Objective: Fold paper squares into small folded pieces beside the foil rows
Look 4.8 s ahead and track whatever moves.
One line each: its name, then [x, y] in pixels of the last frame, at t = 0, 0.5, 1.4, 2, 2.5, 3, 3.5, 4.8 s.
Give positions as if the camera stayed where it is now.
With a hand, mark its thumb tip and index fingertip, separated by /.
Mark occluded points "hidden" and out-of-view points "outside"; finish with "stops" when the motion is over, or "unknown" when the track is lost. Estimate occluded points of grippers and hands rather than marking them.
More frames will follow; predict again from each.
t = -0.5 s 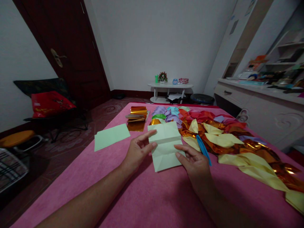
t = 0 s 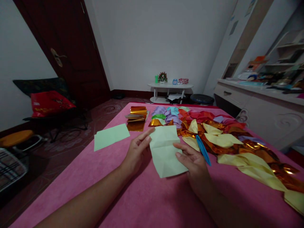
creased pale green paper square: [167, 151] [171, 151] [164, 151] [169, 156] [168, 158] [166, 153] [166, 151] [169, 155]
left hand: [152, 137]/[154, 128] [163, 147]/[167, 153] [161, 145]/[161, 151] [160, 148]/[161, 150] [167, 162]/[167, 149] [165, 158]/[164, 144] [165, 157]/[164, 147] [170, 160]/[167, 154]
right hand: [176, 153]/[174, 145] [171, 156]/[159, 156] [175, 150]/[178, 147] [182, 149]/[182, 149] [181, 149]/[180, 148] [171, 159]/[171, 147] [172, 155]/[172, 149] [171, 156]/[171, 152]

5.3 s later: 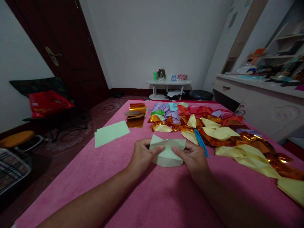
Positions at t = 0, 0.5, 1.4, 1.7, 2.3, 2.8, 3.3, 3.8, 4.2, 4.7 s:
creased pale green paper square: [167, 151] [168, 149] [176, 137] [172, 145] [167, 152] [167, 154] [165, 166] [163, 166] [162, 161] [162, 162]
left hand: [166, 146]/[164, 146] [160, 141]/[155, 147] [170, 145]/[171, 154] [163, 140]/[163, 145] [157, 138]/[153, 149] [162, 146]/[158, 145] [157, 163]/[155, 143] [146, 180]/[160, 168] [155, 161]/[153, 171] [154, 163]/[151, 167]
right hand: [172, 147]/[171, 144] [176, 143]/[178, 147] [170, 155]/[168, 159] [188, 134]/[191, 127] [177, 141]/[179, 151] [176, 142]/[182, 154] [175, 156]/[178, 155] [181, 181]/[173, 171] [175, 163]/[174, 171] [174, 164]/[176, 167]

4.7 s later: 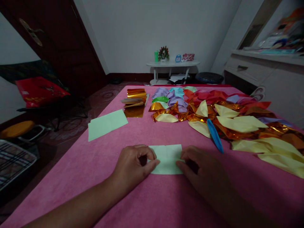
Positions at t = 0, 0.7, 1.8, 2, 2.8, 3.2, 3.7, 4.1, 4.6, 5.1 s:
creased pale green paper square: [166, 159] [166, 159] [178, 153] [180, 149] [169, 156] [159, 158] [160, 158] [159, 153] [160, 154] [167, 152]
left hand: [157, 160]/[153, 165] [154, 158]/[151, 145] [176, 159]/[171, 156] [183, 160]/[176, 147] [157, 140]/[154, 148] [154, 142]/[148, 149] [151, 174]/[160, 172] [161, 168]/[158, 172] [165, 174]/[164, 168] [159, 166]/[163, 164]
right hand: [180, 161]/[183, 165] [179, 163]/[181, 152] [180, 162]/[178, 146] [182, 160]/[181, 147] [177, 166]/[182, 185] [185, 178]/[170, 171] [173, 179]/[167, 176] [171, 171]/[170, 176] [184, 176]/[174, 172] [182, 163]/[168, 161]

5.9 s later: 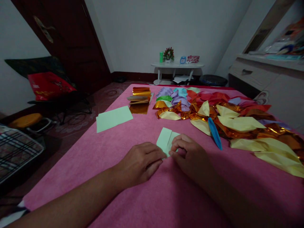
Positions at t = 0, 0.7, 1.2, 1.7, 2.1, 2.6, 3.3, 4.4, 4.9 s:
creased pale green paper square: [167, 141] [167, 140] [172, 146] [179, 153] [184, 159] [187, 161] [171, 164] [174, 150] [175, 140]
left hand: [161, 162]/[167, 160] [168, 160]/[168, 159] [165, 158]/[166, 157] [166, 154]/[164, 145] [173, 151]/[168, 153] [175, 149]/[174, 144] [171, 144]/[166, 133] [175, 156]/[172, 157] [172, 151]/[175, 147]
right hand: [174, 152]/[174, 155] [174, 150]/[175, 153] [169, 132]/[168, 129] [180, 140]/[182, 139] [179, 141]/[180, 146] [179, 141]/[184, 150] [174, 150]/[182, 164] [178, 154]/[186, 157] [183, 154]/[190, 160]

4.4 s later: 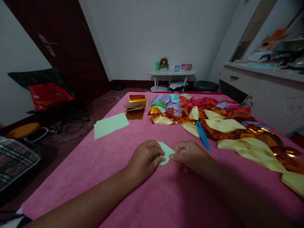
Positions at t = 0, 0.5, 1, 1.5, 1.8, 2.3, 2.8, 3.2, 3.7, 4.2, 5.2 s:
creased pale green paper square: [165, 152] [166, 143] [165, 142] [169, 141] [169, 141] [170, 142] [170, 142] stops
left hand: [166, 158]/[164, 159] [163, 153]/[167, 150] [165, 155]/[168, 155] [167, 156]/[167, 157] [165, 160]/[170, 158] [163, 157]/[171, 153] [166, 155]/[168, 156] [167, 154]/[169, 157] [166, 153]/[168, 156] [165, 152]/[166, 153] [167, 153]/[167, 153]
right hand: [169, 156]/[176, 158] [174, 155]/[180, 161] [174, 146]/[168, 141] [175, 152]/[174, 154] [175, 153]/[176, 158] [174, 156]/[174, 158] [175, 157]/[170, 157] [179, 161]/[170, 160] [177, 164]/[172, 167] [178, 168]/[172, 167] [176, 167]/[170, 165]

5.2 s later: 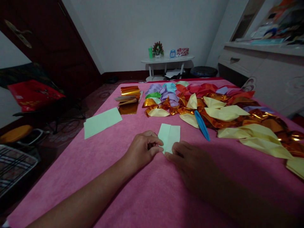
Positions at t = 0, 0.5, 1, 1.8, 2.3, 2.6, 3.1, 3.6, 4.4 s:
left hand: [164, 148]/[164, 147] [161, 149]/[165, 146] [168, 157]/[166, 150] [164, 158]/[168, 159] [164, 160]/[171, 155] [164, 160]/[173, 155] [165, 160]/[171, 159] [165, 160]/[170, 159] [161, 150]/[168, 152]
right hand: [174, 162]/[168, 160] [173, 161]/[170, 163] [189, 164]/[171, 154] [172, 148]/[172, 151] [171, 147]/[173, 150] [174, 145]/[174, 152] [172, 145]/[173, 147] [174, 146]/[171, 151] [174, 161]/[168, 157]

